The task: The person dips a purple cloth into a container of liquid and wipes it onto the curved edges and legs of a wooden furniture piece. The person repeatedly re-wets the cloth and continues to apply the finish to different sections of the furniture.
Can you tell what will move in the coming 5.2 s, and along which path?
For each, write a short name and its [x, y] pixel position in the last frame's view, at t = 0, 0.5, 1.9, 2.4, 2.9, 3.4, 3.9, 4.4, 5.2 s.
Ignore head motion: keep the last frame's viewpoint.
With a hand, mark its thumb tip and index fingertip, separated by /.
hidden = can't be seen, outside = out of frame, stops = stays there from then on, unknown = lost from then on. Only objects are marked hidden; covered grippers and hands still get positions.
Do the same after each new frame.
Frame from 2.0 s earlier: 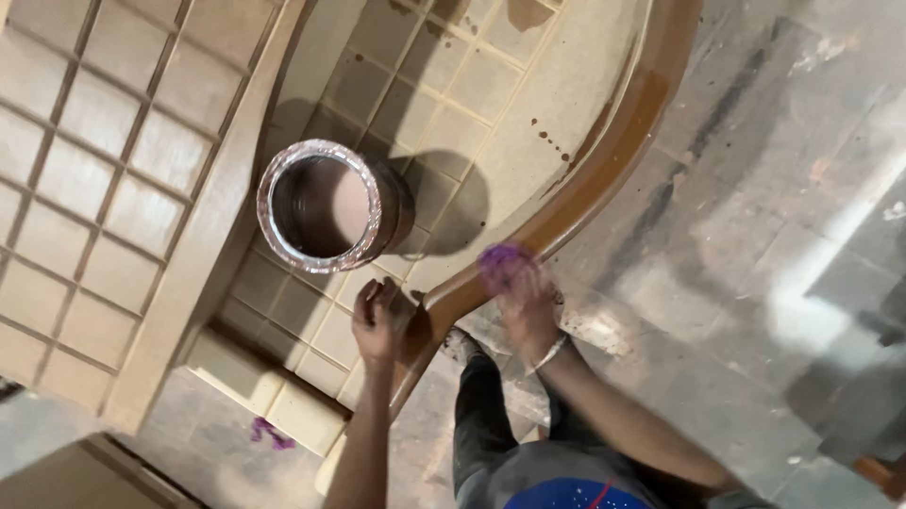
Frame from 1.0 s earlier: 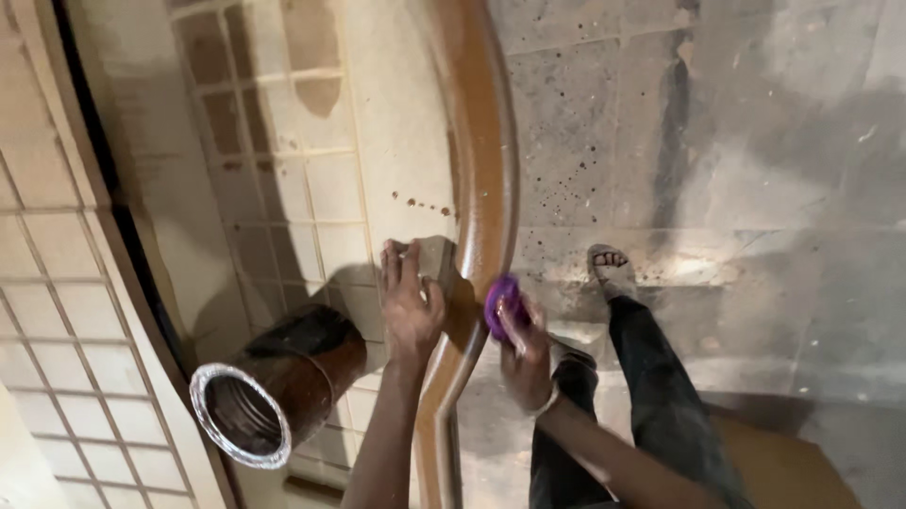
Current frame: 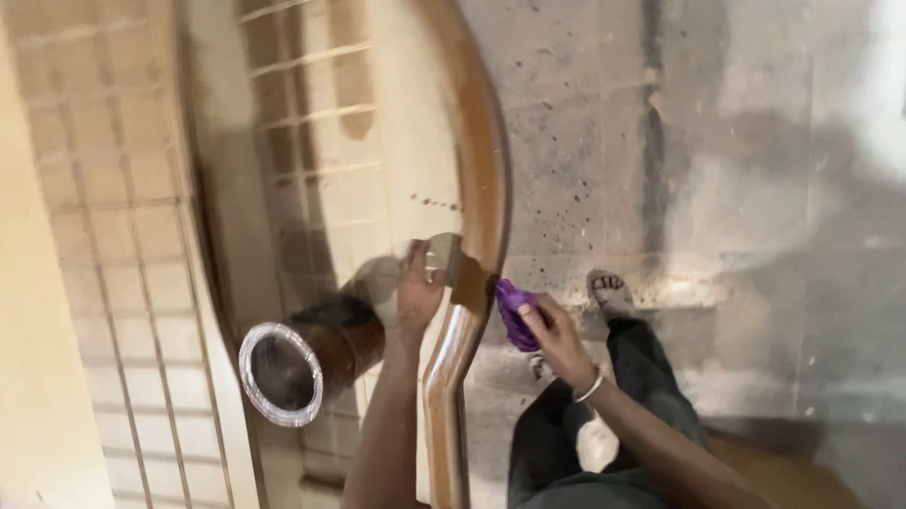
wadded purple cloth: [518, 315] [331, 374] outside outside outside outside outside outside [444, 506]
left hand: [439, 274]/[426, 244] [416, 451]/[403, 427] [407, 500]/[401, 485] [405, 489]/[395, 470] [405, 483]/[393, 466] [409, 486]/[397, 465] stops
right hand: [520, 310]/[515, 297] [334, 373]/[316, 354] outside/[469, 493] outside outside outside outside outside outside/[448, 504]

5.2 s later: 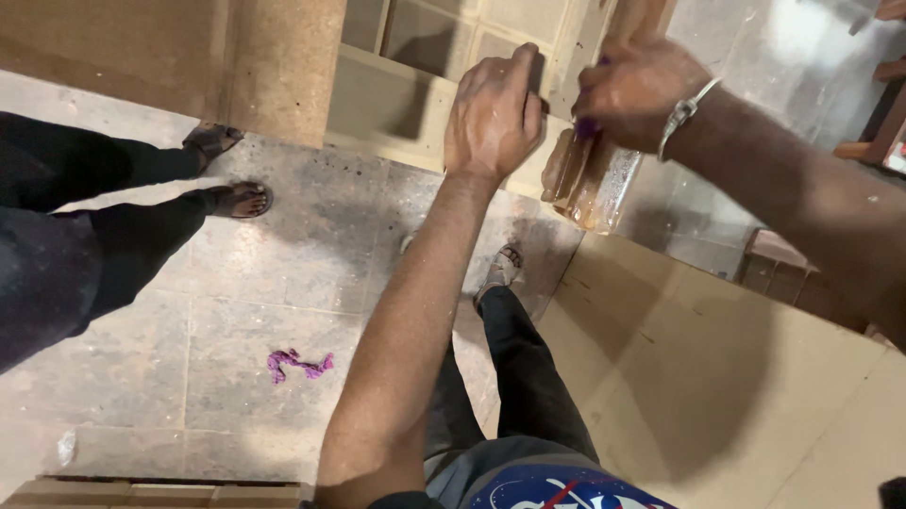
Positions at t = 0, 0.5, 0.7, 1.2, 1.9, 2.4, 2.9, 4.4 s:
wadded purple cloth: [587, 124] [574, 206] [611, 121] [650, 127] [622, 106] [612, 136] [617, 217] outside
left hand: [528, 96]/[529, 45] [524, 96]/[527, 50] [518, 94]/[525, 54] [540, 111]/[552, 70] [521, 102]/[536, 66] [527, 99]/[538, 62] [518, 105]/[519, 58] [561, 115]/[549, 69]
right hand: [607, 138]/[591, 124] [574, 218]/[553, 185] [612, 173]/[595, 142] [643, 175]/[635, 137] [614, 121]/[627, 98] [604, 154]/[627, 133] [628, 220]/[621, 196] outside

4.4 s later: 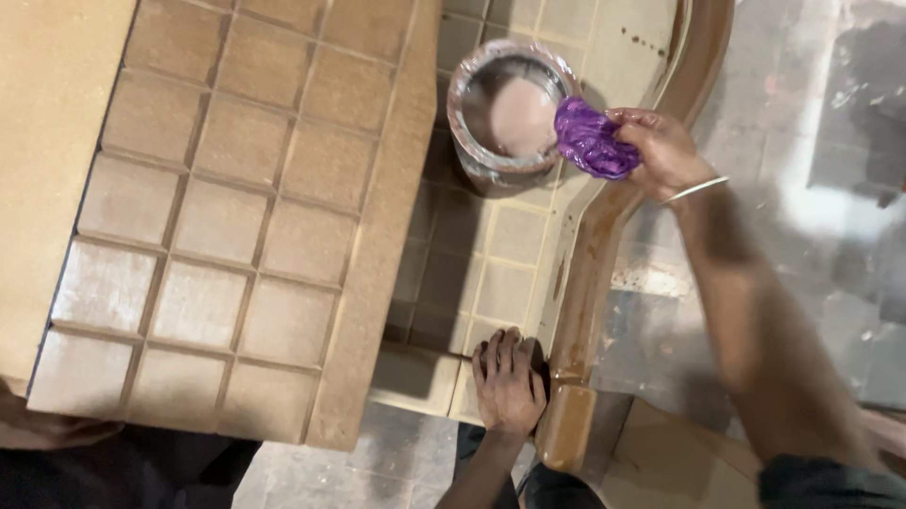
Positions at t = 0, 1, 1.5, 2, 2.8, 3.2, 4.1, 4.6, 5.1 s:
wadded purple cloth: [595, 140] [585, 379] [574, 349] [576, 448] [556, 496] [532, 448] [513, 442] [531, 472] [548, 474]
left hand: [532, 372]/[522, 340] [513, 356]/[515, 335] [509, 353]/[514, 334] [509, 357]/[514, 336] [512, 354]/[515, 338] [515, 354]/[517, 342] [523, 369]/[528, 348] [528, 382]/[535, 368] [531, 380]/[537, 367]
right hand: [611, 129]/[596, 115] [581, 395]/[590, 373] [566, 361]/[584, 349] [567, 458]/[583, 440] [552, 500]/[581, 491] [539, 443]/[555, 442] [514, 433]/[527, 441] [527, 463]/[539, 474] [558, 475]/[565, 482]

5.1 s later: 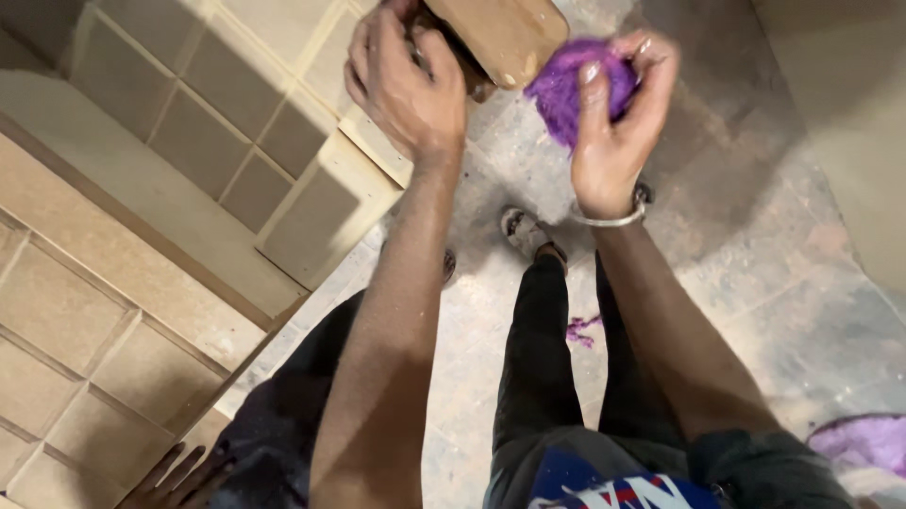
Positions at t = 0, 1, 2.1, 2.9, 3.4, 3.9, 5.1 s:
wadded purple cloth: [578, 92] [542, 3] [554, 50] [557, 73] [527, 113] [617, 27] outside
left hand: [422, 30]/[410, 6] [398, 58]/[372, 9] [386, 91]/[354, 54] [373, 68]/[341, 40] [374, 70]/[343, 42] [376, 67]/[346, 44] [394, 57]/[349, 38]
right hand: [588, 75]/[607, 69] [572, 56]/outside [569, 51]/[514, 64] [567, 82]/[570, 25] [533, 123]/[545, 90] [613, 35]/outside outside

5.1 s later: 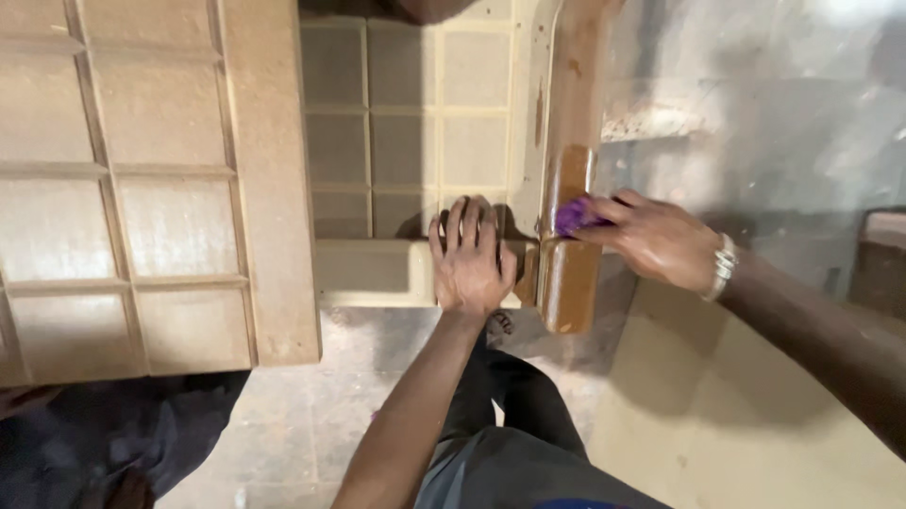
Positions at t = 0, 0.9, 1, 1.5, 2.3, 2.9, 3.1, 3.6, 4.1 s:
wadded purple cloth: [578, 216] [559, 139] [555, 214] outside outside [584, 114] [594, 66] [586, 212] [593, 65]
left hand: [504, 248]/[489, 210] [493, 240]/[467, 209] [494, 239]/[467, 208] [490, 236]/[462, 206] [519, 58]/[509, 13] [521, 43]/[518, 4] [520, 45]/[519, 4] [513, 49]/[514, 4] [512, 45]/[515, 3]
right hand: [630, 245]/[573, 230] [593, 161]/[550, 158] [589, 226]/[546, 223] outside outside [589, 127]/[599, 97] [597, 83]/[608, 48] [589, 241]/[597, 202] [593, 96]/[609, 49]

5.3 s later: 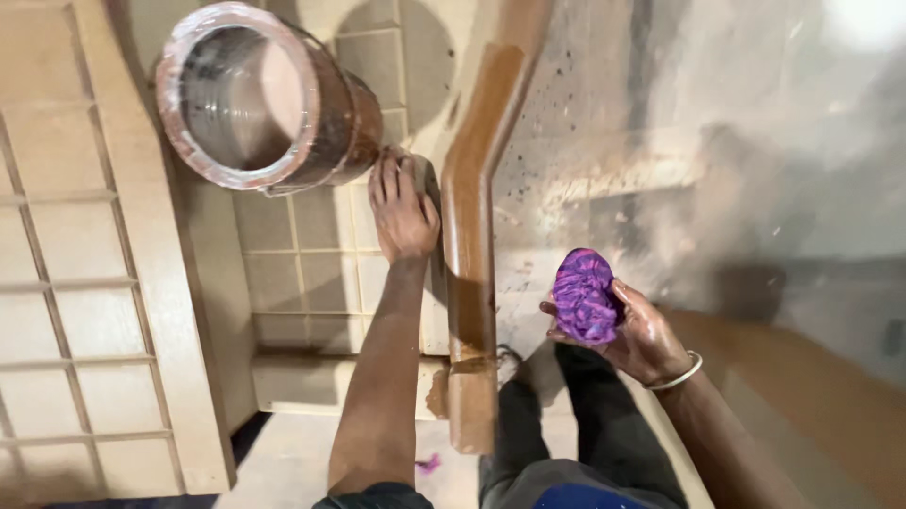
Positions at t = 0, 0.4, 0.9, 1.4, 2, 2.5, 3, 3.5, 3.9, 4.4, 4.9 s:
wadded purple cloth: [585, 296] [465, 166] [270, 107] [326, 4] [311, 337] [304, 340] [338, 352] [311, 348] [386, 368] [238, 141] [269, 68]
left hand: [422, 198]/[407, 158] [436, 192]/[415, 157] [430, 181]/[410, 151] [393, 256]/[383, 246] [348, 367]/[302, 380] [337, 370]/[297, 383] [340, 379]/[303, 389] [344, 383]/[298, 392] [341, 386]/[298, 391] [339, 382]/[309, 383] [346, 386]/[316, 383]
right hand: [612, 280]/[567, 275] [475, 145]/[456, 135] [282, 111]/[284, 100] outside [308, 334]/[293, 319] [296, 344]/[290, 331] [346, 347]/[329, 349] [332, 340]/[308, 336] [410, 367]/[371, 375] [247, 133]/[224, 133] [276, 70]/[256, 91]

